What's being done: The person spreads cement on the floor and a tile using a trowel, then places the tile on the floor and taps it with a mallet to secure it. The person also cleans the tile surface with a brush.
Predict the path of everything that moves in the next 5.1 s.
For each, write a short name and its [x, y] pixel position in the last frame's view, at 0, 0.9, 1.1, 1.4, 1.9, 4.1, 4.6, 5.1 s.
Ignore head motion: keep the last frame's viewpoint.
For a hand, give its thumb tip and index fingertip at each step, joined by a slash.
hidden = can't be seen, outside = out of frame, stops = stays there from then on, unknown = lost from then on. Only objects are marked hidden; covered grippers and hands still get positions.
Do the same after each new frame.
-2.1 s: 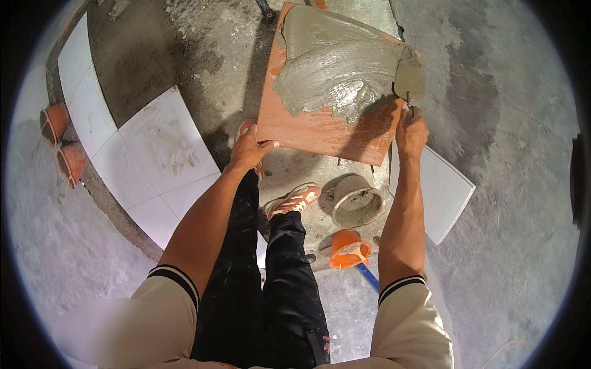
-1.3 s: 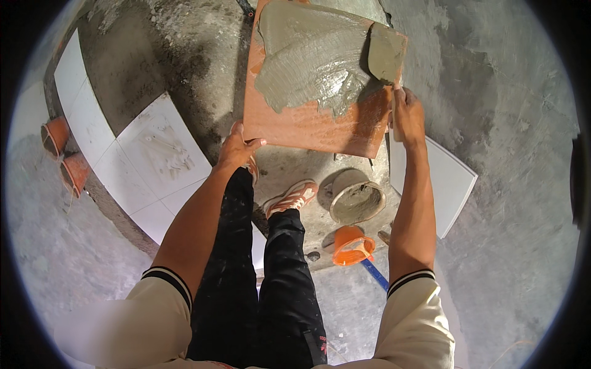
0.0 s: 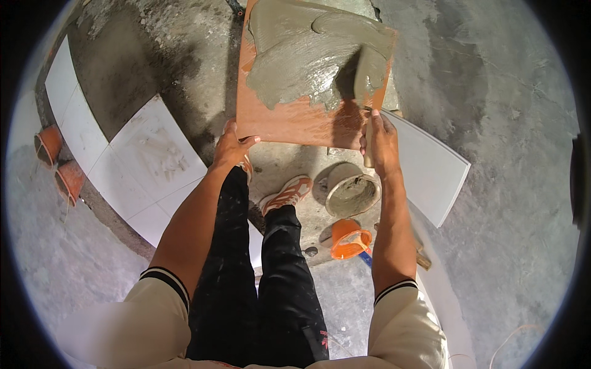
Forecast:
wooden-handled trowel: [370, 89] [393, 65] [369, 119] [370, 103] [367, 62] [292, 151] [274, 172] [345, 113]
left hand: [258, 140]/[238, 123] [259, 139]/[240, 122] [258, 137]/[239, 123] [239, 170]/[227, 160] [236, 155]/[237, 151] [216, 175]/[231, 171] [272, 241]/[246, 223] [270, 238]/[245, 219]
right hand: [376, 111]/[364, 117] [412, 83]/[406, 96] [390, 134]/[393, 140] [377, 129]/[372, 135] [364, 80]/[360, 89] [314, 160]/[319, 150] [289, 188]/[295, 181] [336, 141]/[344, 135]

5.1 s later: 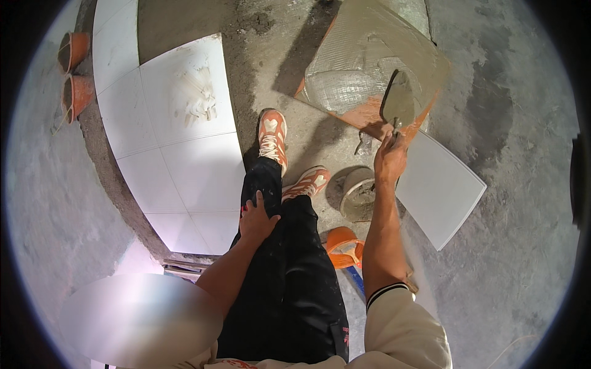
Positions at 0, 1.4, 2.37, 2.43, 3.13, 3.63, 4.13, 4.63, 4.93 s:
wooden-handled trowel: [398, 110] [352, 122] [384, 152] [374, 149] [356, 113] [298, 118] [328, 52] [410, 60] [381, 140]
right hand: [384, 132]/[390, 130] [344, 151]/[344, 154] [376, 174]/[369, 175] [363, 171]/[356, 173] [364, 141]/[370, 140] [322, 132]/[307, 143] [348, 50]/[333, 53] [408, 80]/[398, 88] [371, 162]/[367, 166]

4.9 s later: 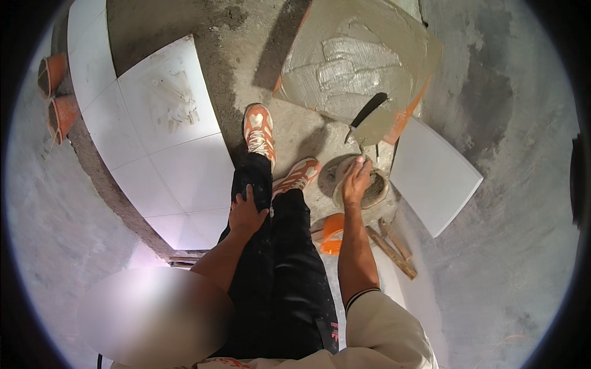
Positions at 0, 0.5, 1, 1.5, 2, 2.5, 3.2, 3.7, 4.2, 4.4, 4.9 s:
wooden-handled trowel: [370, 131] [319, 149] [409, 116] [395, 135] [411, 113] [377, 172] [386, 137] [366, 163] [369, 147] [375, 117] [413, 97]
right hand: [360, 155]/[357, 159] [317, 179]/[326, 173] [412, 137]/[403, 139] [397, 155]/[391, 158] [424, 134]/[415, 141] [376, 191]/[373, 190] [383, 161]/[376, 163] [356, 180]/[351, 179] [356, 170]/[347, 169] [378, 141]/[363, 143] [414, 116]/[402, 118]

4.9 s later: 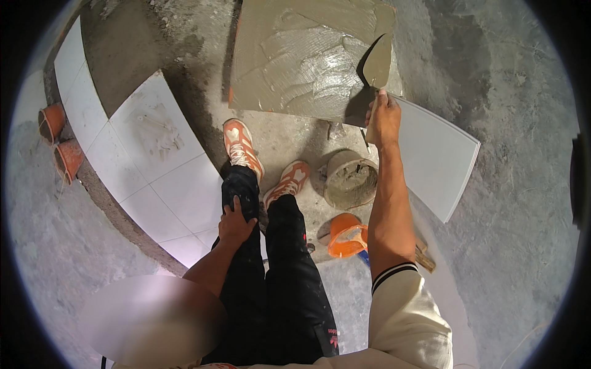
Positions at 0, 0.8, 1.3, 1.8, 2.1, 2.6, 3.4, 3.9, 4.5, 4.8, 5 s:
wooden-handled trowel: [377, 72] [352, 35] [367, 12] [401, 47] [400, 56] [389, 36] outside [290, 8] [239, 71] [227, 104] [287, 90]
right hand: [382, 91]/[373, 98] [373, 49]/[365, 61] [372, 19]/[374, 38] [407, 58]/[397, 65] [409, 63]/[404, 76] [399, 49]/[390, 57] outside/[326, 3] [310, 15]/[323, 19] [250, 79]/[265, 75] [246, 127]/[260, 118] [290, 133]/[304, 124]

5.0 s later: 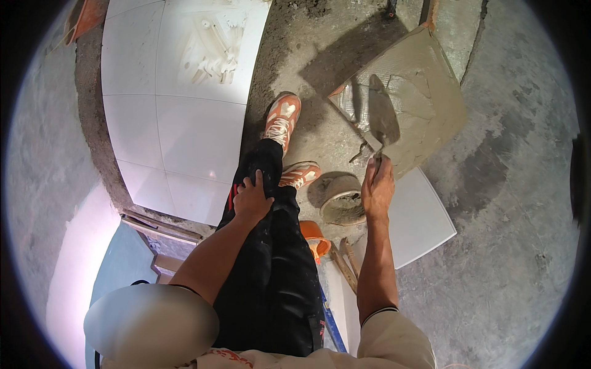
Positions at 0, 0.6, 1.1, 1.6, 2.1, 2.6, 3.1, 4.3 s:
wooden-handled trowel: [385, 125] [349, 108] [328, 156] [335, 153] [352, 154] [331, 137] [384, 193] [385, 190]
left hand: [271, 201]/[257, 171] [269, 204]/[254, 172] [267, 204]/[253, 172] [267, 202]/[254, 170] [265, 202]/[253, 170] [262, 201]/[251, 168] [259, 200]/[250, 167] [256, 198]/[250, 165]
right hand: [367, 158]/[376, 156] [323, 117]/[338, 113] [313, 173]/[319, 166] [327, 180]/[332, 179] [340, 179]/[339, 179] [325, 170]/[329, 169] [372, 208]/[363, 207] [378, 207]/[365, 201]

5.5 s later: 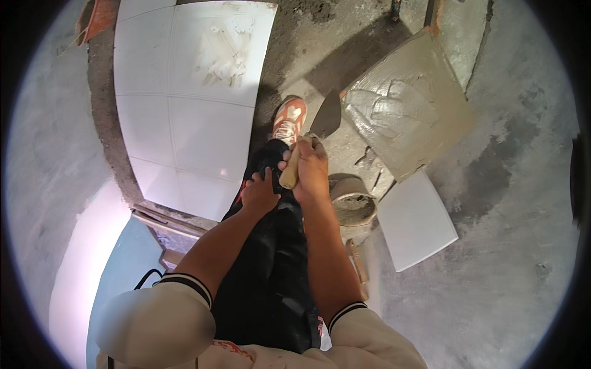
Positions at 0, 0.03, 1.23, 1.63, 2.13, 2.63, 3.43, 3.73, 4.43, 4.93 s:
large square white tile with cement-coated terracotta back: [408, 101] [408, 101] [408, 101] [408, 101] [408, 101] [402, 108] [385, 166] [410, 161] [460, 130] [474, 55]
wooden-handled trowel: [322, 124] [322, 120] [480, 130] [395, 222] [364, 208] [364, 208] [364, 208] [364, 208] [364, 208] hidden
left hand: [278, 198]/[267, 168] [279, 198]/[267, 168] [250, 149]/[245, 134] [254, 93]/[248, 85] [342, 44]/[340, 44] [365, 53]/[361, 56] [332, 99]/[332, 108] [356, 74]/[355, 75] [396, 68]/[383, 54] [398, 24]/[377, 23]
right hand: [301, 138]/[299, 142] [300, 131]/[298, 135] [472, 149]/[474, 155] [377, 236]/[375, 239] [415, 180]/[410, 176] [432, 156]/[425, 150] [427, 203]/[425, 196] [450, 190]/[449, 185] [467, 174]/[468, 172] [517, 141]/[516, 146]

